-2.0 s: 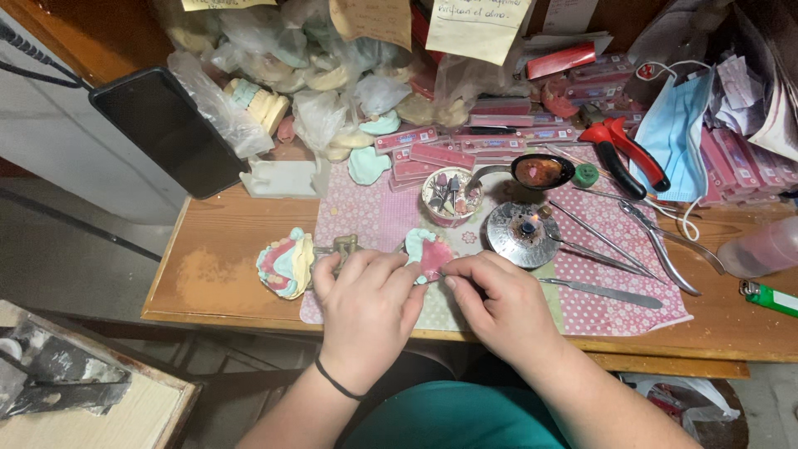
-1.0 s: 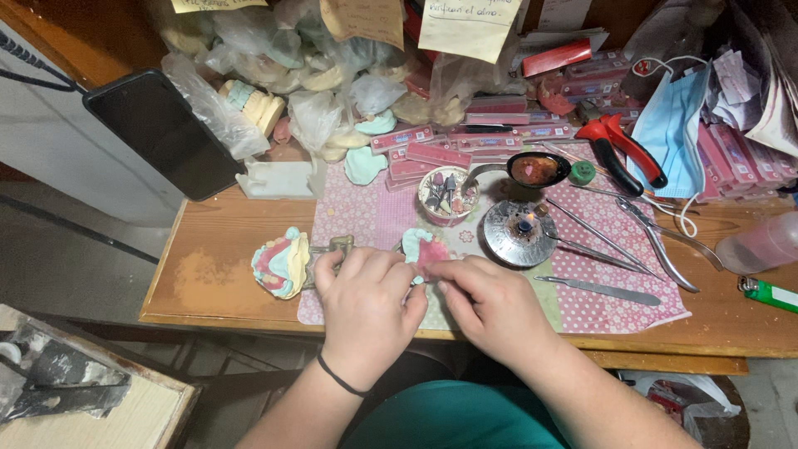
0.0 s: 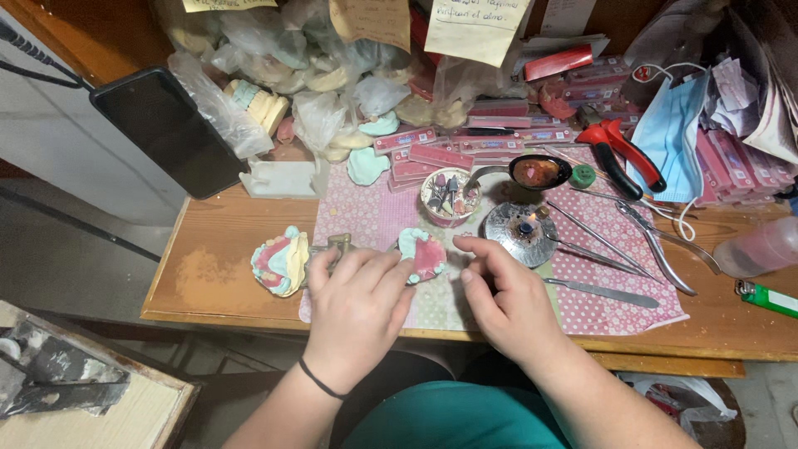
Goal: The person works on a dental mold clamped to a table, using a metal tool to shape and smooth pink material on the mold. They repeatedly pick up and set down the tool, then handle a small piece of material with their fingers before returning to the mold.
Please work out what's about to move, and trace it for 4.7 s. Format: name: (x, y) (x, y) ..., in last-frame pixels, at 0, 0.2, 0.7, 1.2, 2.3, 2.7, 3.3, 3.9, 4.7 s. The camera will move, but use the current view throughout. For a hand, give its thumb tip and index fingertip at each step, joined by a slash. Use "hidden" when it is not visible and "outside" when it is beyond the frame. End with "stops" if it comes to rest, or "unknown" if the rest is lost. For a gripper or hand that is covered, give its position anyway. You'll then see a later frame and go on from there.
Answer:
metal wax carver: (601, 259) (601, 259) hidden hidden (465, 327) (465, 329) (577, 267) (588, 262) (625, 198)
brass articulator with dental molds: (342, 248) (342, 248) (340, 238) (337, 239) (334, 243) (334, 244) (337, 239) (352, 248) (362, 256)
left hand: (410, 285)/(411, 267) (412, 281)/(412, 263) (413, 267)/(404, 252) (408, 268)/(403, 254) (402, 269)/(397, 258) (402, 269)/(396, 259) (405, 269)/(396, 258) (360, 272)/(354, 238) (370, 273)/(363, 252)
right hand: (467, 274)/(460, 244) (472, 274)/(465, 246) (567, 250)/(565, 244) (635, 251)/(610, 239) (454, 320)/(466, 327) (454, 325)/(464, 329) (568, 261)/(568, 256) (574, 264)/(583, 258) (632, 192)/(617, 187)

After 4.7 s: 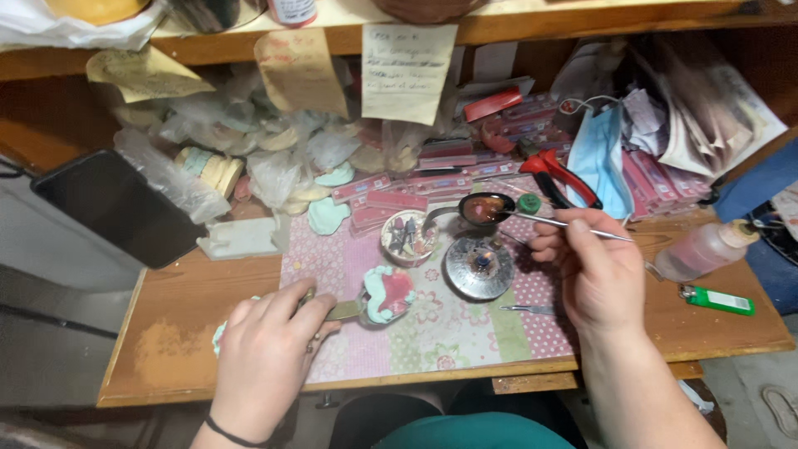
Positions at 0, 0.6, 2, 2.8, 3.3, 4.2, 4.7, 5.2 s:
metal wax carver: (565, 226) (479, 329) (562, 235) (472, 343) (471, 359) (482, 345) (576, 246) (567, 268)
brass articulator with dental molds: (329, 309) (335, 315) (334, 317) stops
left hand: (339, 325)/(330, 305) (348, 330)/(331, 314) (346, 333)/(330, 318) (340, 336)/(324, 325) (339, 337)/(323, 326) (336, 339)/(320, 330) (344, 343)/(329, 327) (343, 334)/(329, 317)
right hand: (571, 220)/(558, 215) (482, 338)/(468, 326) (563, 231)/(553, 227) (471, 358)/(461, 341) (468, 377)/(458, 358) (482, 361)/(471, 346) (576, 247)/(572, 240) (577, 275)/(572, 267)

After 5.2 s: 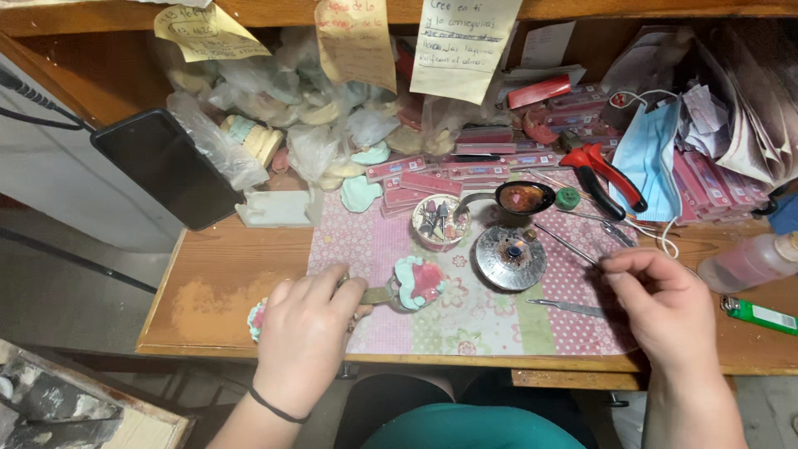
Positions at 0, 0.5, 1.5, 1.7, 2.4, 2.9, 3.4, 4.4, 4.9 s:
metal wax carver: (603, 267) (575, 272) (585, 273) stops
brass articulator with dental molds: (367, 296) (361, 292) (344, 286) stops
small artificial tooth: hidden hidden hidden hidden hidden (442, 321) (454, 327) (455, 332) (443, 337)
left hand: (371, 308)/(359, 290) (370, 308)/(356, 287) (287, 249)/(283, 207) (325, 232)/(334, 218) (335, 226)/(332, 234) (441, 323)/(436, 315) (457, 331)/(453, 317) (456, 336)/(453, 324) (445, 334)/(446, 326)
right hand: (615, 274)/(611, 265) (599, 284)/(589, 277) (631, 268)/(623, 267) (625, 267)/(621, 269) (644, 270)/(639, 277) (451, 322)/(443, 328) (457, 321)/(445, 327) (460, 324)/(457, 337) (480, 327)/(480, 342)

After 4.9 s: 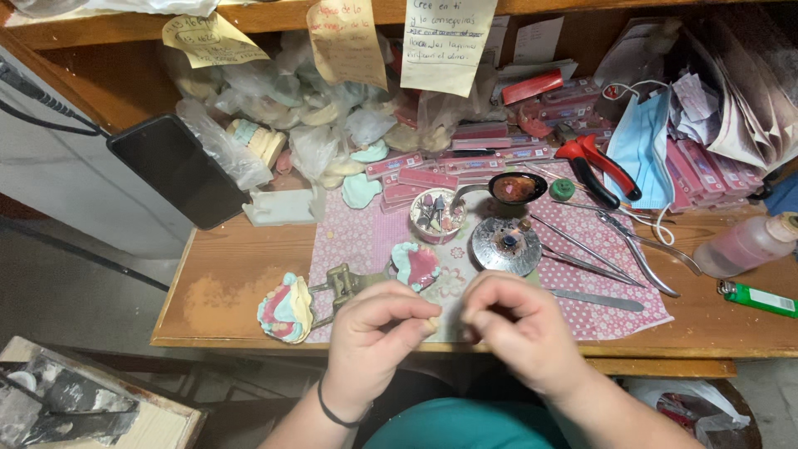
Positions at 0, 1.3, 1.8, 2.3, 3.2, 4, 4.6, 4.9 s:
small artificial tooth: (434, 323) (415, 363) (398, 421) outside outside hidden hidden outside
left hand: (436, 320)/(437, 313) (409, 362)/(413, 352) (393, 424)/(400, 410) outside outside outside outside outside
right hand: (468, 312)/(469, 327) (421, 363)/(417, 365) (401, 421)/(405, 401) outside outside outside outside outside

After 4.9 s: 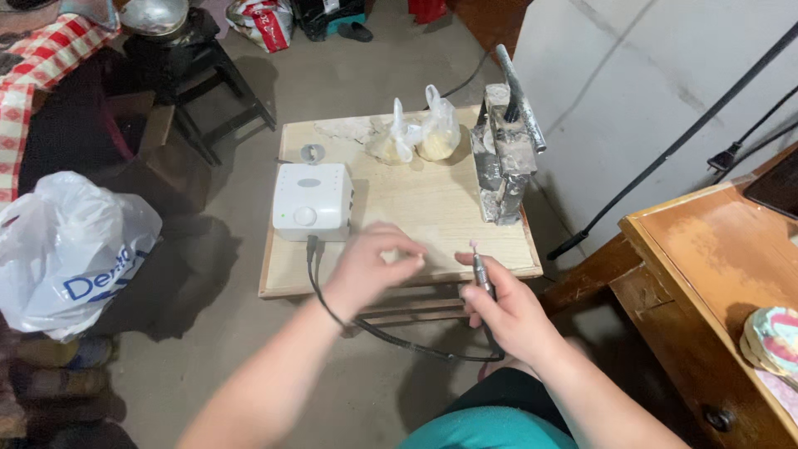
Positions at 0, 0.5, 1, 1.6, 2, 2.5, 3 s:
small artificial tooth: (421, 257) (469, 300) (488, 299) (486, 298) (489, 302) stops
corded rotary dental handpiece: (484, 284) (500, 308) (507, 310) stops
left hand: (417, 259)/(423, 253) (471, 306)/(473, 293) (490, 303)/(491, 293) (487, 298)/(489, 291) (491, 300)/(491, 295) (497, 301)/(498, 293) (497, 301)/(495, 295)
right hand: (466, 289)/(458, 262) (474, 314)/(493, 321) (484, 310)/(506, 321) (488, 300)/(497, 313) (489, 302)/(502, 318) (494, 301)/(504, 320) (496, 302)/(506, 318)

